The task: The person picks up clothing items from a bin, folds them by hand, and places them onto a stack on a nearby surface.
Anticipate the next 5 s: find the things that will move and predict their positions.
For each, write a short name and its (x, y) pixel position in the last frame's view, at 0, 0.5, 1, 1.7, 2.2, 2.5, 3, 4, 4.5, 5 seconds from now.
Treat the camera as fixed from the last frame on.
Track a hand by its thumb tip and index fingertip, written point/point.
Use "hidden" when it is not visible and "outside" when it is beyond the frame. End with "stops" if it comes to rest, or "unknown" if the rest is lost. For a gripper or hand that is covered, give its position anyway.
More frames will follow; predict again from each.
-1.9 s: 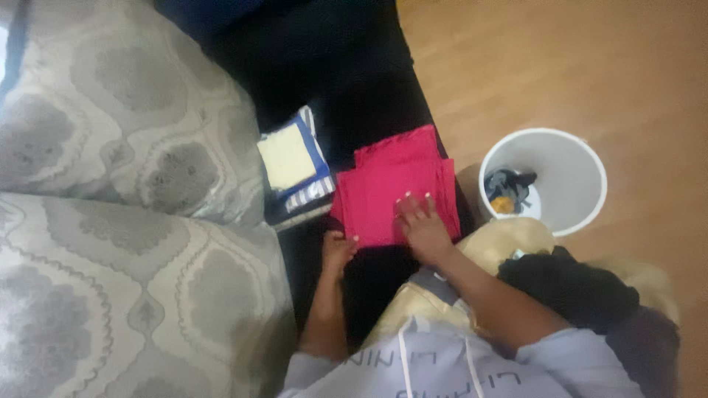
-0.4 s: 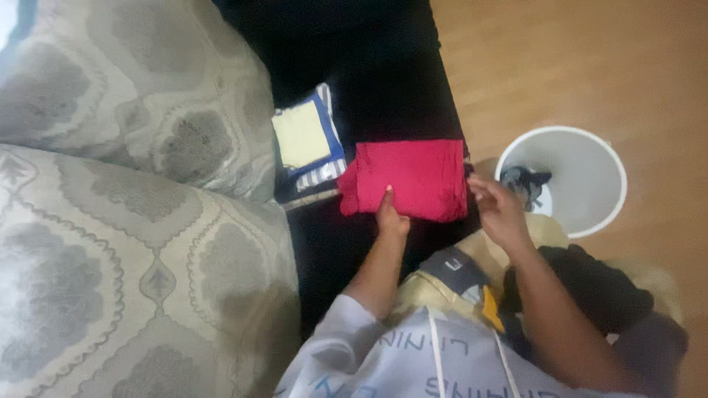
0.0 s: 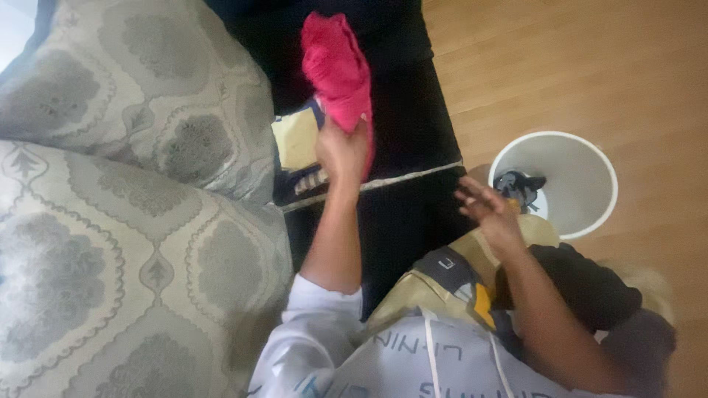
red garment: (341, 83) (389, 170) (400, 163) (400, 163) (400, 163) (400, 163) (400, 163) (400, 163) (400, 163) (414, 183)
stack of folded yellow, blue and striped cloths: (299, 144) (299, 144) (299, 144) (304, 136) (299, 131) (299, 111) (403, 96) (386, 170) (392, 162) (396, 160)
left hand: (352, 119)/(334, 103) (422, 202)/(403, 175) (413, 197)/(406, 170) (292, 168)/(308, 169) (294, 154)/(303, 148) (292, 126)/(296, 122) (352, 123)/(364, 115) (353, 190)/(344, 183) (361, 181)/(357, 182) (363, 190)/(363, 186)
right hand: (470, 200)/(467, 181) (453, 212)/(442, 202) (439, 231)/(427, 209) (437, 228)/(426, 207) (433, 230)/(419, 207) (433, 231)/(420, 207) (434, 210)/(425, 203) (442, 187)/(446, 183) (436, 191)/(431, 196) (441, 187)/(425, 194)

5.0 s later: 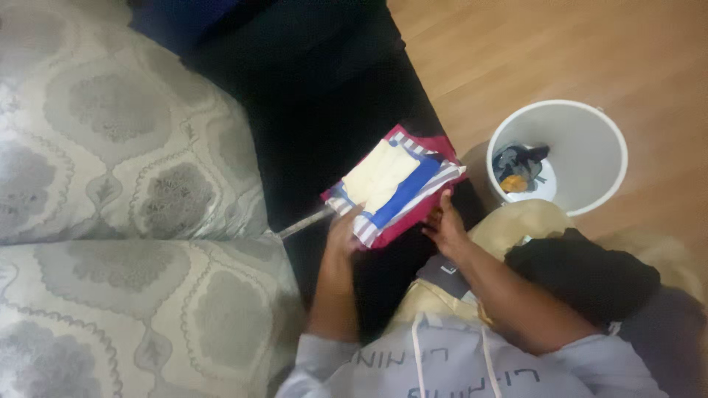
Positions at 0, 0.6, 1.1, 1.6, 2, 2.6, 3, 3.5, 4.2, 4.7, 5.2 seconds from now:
red garment: (412, 212) (338, 156) (336, 175) (346, 164) stops
stack of folded yellow, blue and striped cloths: (389, 184) (295, 160) (300, 180) (306, 163) stops
black garment: (586, 274) (586, 274) (586, 274) (586, 274) (586, 274) (586, 274) (586, 274) (586, 274) (598, 282) outside (617, 291)
gray and yellow sock: (454, 279) (454, 279) (454, 279) (454, 279) (459, 256) (500, 282) (493, 276) (495, 266) (464, 262) (563, 341) (578, 262)
left hand: (362, 207)/(362, 201) (309, 206)/(307, 197) (306, 217)/(306, 211) (438, 195)/(434, 187) (537, 283)/(535, 264) (532, 254)/(519, 237) (510, 274)/(510, 260) (500, 245)/(503, 243) (435, 218)/(441, 222) (524, 304)/(521, 290) (564, 274)/(589, 244)
right hand: (445, 193)/(428, 199) (350, 115)/(332, 122) (457, 178)/(446, 174) (704, 275)/(681, 259) outside (652, 323)/(634, 307) (662, 317)/(654, 311) (665, 243)/(664, 219) (597, 279)/(583, 250) outside outside

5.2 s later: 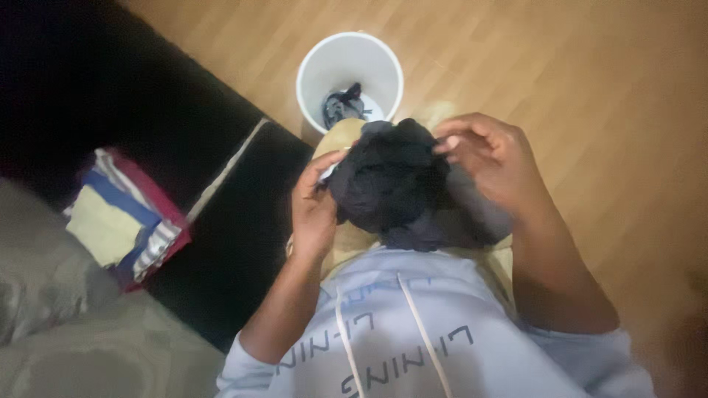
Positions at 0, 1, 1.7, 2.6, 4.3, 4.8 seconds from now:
gray T-shirt: (470, 216) (569, 103) (222, 187) (254, 196) (109, 79) (107, 122)
black garment: (389, 179) (436, 183) (426, 212) stops
gray and yellow sock: (330, 174) (426, 174) hidden (405, 183) stops
left hand: (350, 189)/(350, 155) (439, 235)/(435, 189) (213, 187)/(179, 159) (265, 191)/(228, 166) outside (138, 213)/(138, 208)
right hand: (451, 146)/(440, 134) (553, 178)/(548, 136) (236, 163)/(200, 107) (271, 198)/(231, 153) outside (260, 59)/(241, 50)

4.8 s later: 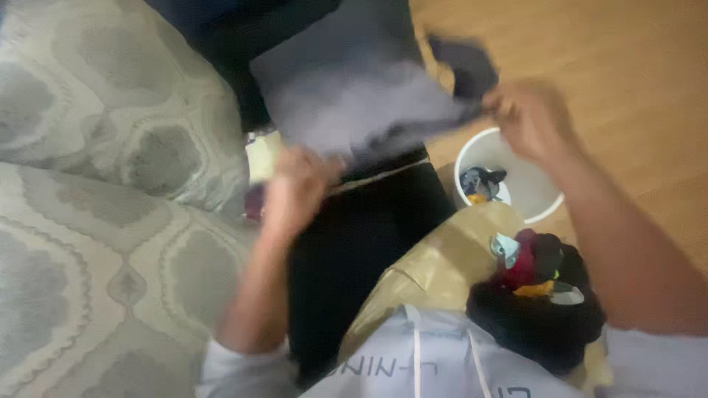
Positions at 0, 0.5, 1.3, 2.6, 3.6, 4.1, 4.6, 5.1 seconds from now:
gray T-shirt: (360, 94) (391, 182) (406, 190) (377, 163) (381, 173) (382, 180) (376, 172) (388, 172)
left hand: (332, 169)/(334, 165) (391, 288)/(397, 281) (364, 272)/(369, 273) (403, 262)/(408, 250) (377, 233)/(355, 213) (345, 225)/(344, 209) (336, 234)/(331, 215) (350, 249)/(351, 232)
right hand: (491, 112)/(483, 98) (491, 209)/(503, 211) (556, 199)/(553, 192) (416, 232)/(407, 223) (381, 274)/(376, 231) (445, 248)/(428, 213) (434, 206)/(442, 199) (477, 188)/(476, 174)

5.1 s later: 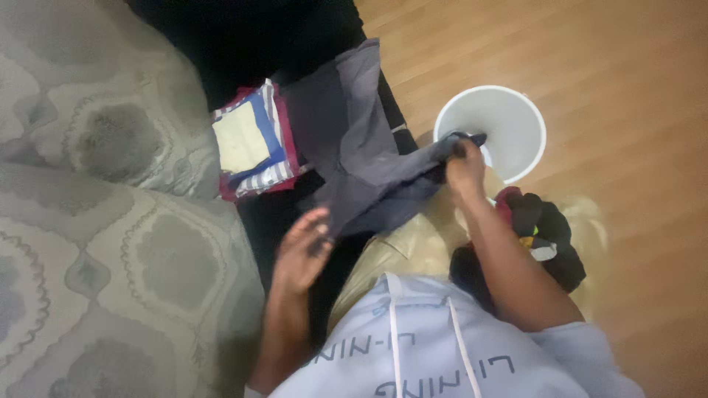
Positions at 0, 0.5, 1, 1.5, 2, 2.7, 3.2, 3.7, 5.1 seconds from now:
gray T-shirt: (360, 149) (357, 151) (362, 144) (369, 141) (367, 146) (355, 89) outside (368, 164) (364, 137)
left hand: (324, 232)/(324, 215) (366, 234)/(370, 221) (426, 198)/(397, 210) (381, 192)/(369, 195) (373, 217)/(367, 225) (188, 101)/(207, 94) (151, 101)/(174, 102) (328, 248)/(335, 257) (409, 240)/(411, 203)
right hand: (452, 159)/(449, 144) (432, 174)/(433, 176) (432, 191)/(437, 181) (454, 202)/(460, 195) (442, 195)/(438, 162) outside outside (457, 196)/(443, 192) (445, 241)/(417, 195)

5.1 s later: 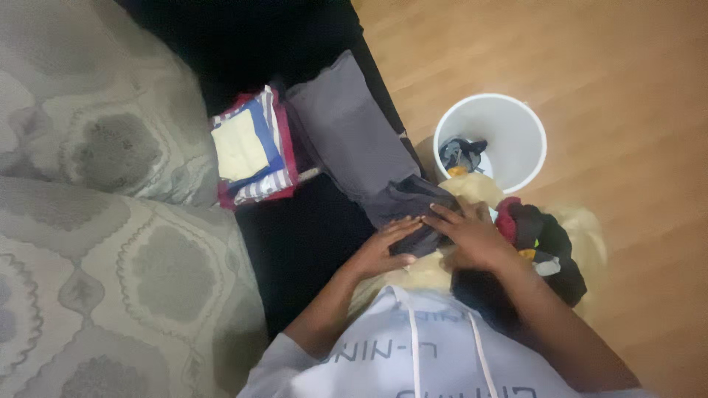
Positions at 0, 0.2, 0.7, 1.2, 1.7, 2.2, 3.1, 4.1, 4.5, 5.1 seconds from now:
gray T-shirt: (371, 155) (366, 157) (345, 140) (353, 137) (355, 139) (356, 139) (358, 155) (369, 143) (358, 141) (358, 141)
left hand: (413, 262)/(416, 223) (394, 223)/(400, 206) (340, 179)/(360, 173) (366, 184)/(365, 177) (373, 192)/(372, 181) (369, 185)/(377, 185) (332, 171)/(336, 172) (345, 153)/(322, 138) (367, 165)/(357, 141) (357, 166)/(338, 145)
right hand: (451, 264)/(424, 216) (443, 242)/(430, 225) (376, 161)/(373, 131) (409, 167)/(414, 150) (405, 178)/(419, 166) (396, 212)/(376, 183) (381, 174)/(378, 168) (377, 175)/(379, 164) (358, 151)/(361, 134) (394, 156)/(402, 136)

